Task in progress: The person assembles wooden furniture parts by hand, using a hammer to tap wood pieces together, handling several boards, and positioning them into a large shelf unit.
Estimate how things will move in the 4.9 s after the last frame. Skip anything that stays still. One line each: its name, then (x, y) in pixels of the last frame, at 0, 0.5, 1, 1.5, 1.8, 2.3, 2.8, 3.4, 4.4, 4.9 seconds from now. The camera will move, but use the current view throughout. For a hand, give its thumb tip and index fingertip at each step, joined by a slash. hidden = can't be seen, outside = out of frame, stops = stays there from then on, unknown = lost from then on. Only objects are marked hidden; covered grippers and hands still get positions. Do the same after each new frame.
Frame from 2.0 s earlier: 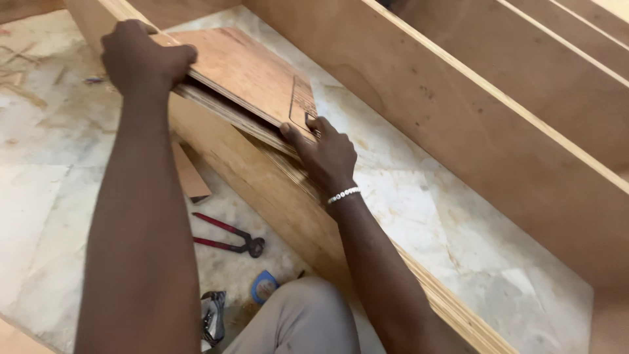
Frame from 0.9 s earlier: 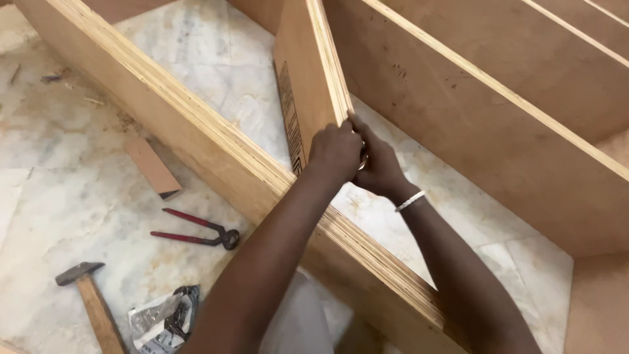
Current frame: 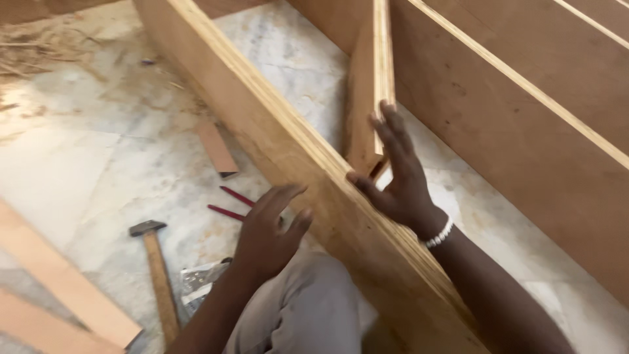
narrow plywood strip: (49, 329) (49, 329) (4, 260) (24, 239) (46, 230) outside outside outside (146, 248) (62, 304)
left hand: (309, 214)/(302, 187) (122, 225)/(98, 209) (129, 244)/(106, 257) (134, 229)/(136, 228) (165, 226)/(151, 229) outside outside outside outside outside
right hand: (347, 177)/(373, 116) (82, 265)/(93, 226) (162, 266)/(156, 240) (144, 284)/(147, 243) (150, 283)/(160, 238) outside (62, 320)/(79, 306) (89, 320)/(96, 303) (204, 266)/(212, 243) (161, 293)/(162, 256)

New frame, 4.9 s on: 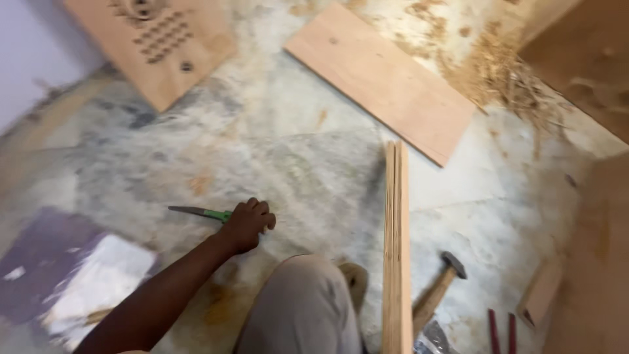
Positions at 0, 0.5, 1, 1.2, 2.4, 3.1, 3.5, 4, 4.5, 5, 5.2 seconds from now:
narrow plywood strip: (402, 251) (357, 192) (331, 223) (349, 228) (394, 309) (408, 345) outside (394, 325) (401, 214) (363, 177) (403, 159)
narrow plywood strip: hidden hidden hidden hidden (385, 291) (354, 247) hidden hidden hidden (348, 214) (348, 214)
plywood board with OK quality stamp: (152, 39) (169, 1) (215, 21) (261, 29) (388, 163) (392, 175) stops
wooden-handled hammer: (432, 300) (432, 300) (432, 300) (432, 300) (432, 300) (403, 308) (487, 325) (524, 340) stops
red-handled pincers: (503, 334) (503, 334) (503, 334) (503, 334) (503, 334) (503, 334) (503, 334) outside outside stops
green hand tool with wooden handle: (218, 214) (186, 210) stops
left hand: (257, 231)/(271, 228) outside outside outside (396, 209)/(406, 205) (432, 312)/(413, 282) (536, 343)/(525, 304) outside (403, 234)/(430, 226) (388, 207)/(408, 189) (408, 174)/(422, 144)
right hand: (398, 309)/(409, 281) (398, 264)/(410, 229) (401, 310)/(400, 279) (428, 328)/(435, 286) outside outside outside outside (496, 337)/(506, 289) (473, 264)/(476, 233) (476, 242)/(501, 209)

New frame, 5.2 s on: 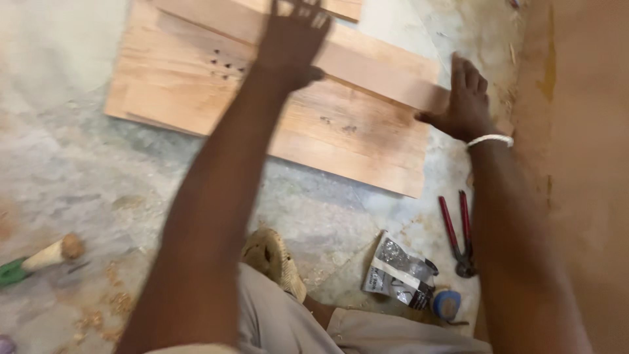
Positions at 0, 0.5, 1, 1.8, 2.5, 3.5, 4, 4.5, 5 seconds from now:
narrow plywood strip: (310, 51) (302, 78) (302, 78) (302, 78) (302, 78) (291, 69) (291, 64) (298, 69) (239, 88)
narrow plywood strip: (275, 146) (277, 154) (276, 173) (279, 174) (279, 172) (283, 161) stops
left hand: (320, 74)/(324, 20) (164, 103)/(108, 96) (141, 152)/(126, 150) (128, 152)/(128, 143) (132, 153)/(126, 146) (237, 86)/(239, 31) unknown
right hand: (426, 127)/(448, 73) (409, 168)/(420, 179) (399, 228)/(417, 201) (409, 219)/(428, 202) (408, 206)/(428, 191) (379, 131)/(386, 96) (368, 102)/(373, 74) (374, 106)/(378, 77) (323, 166)/(359, 143)

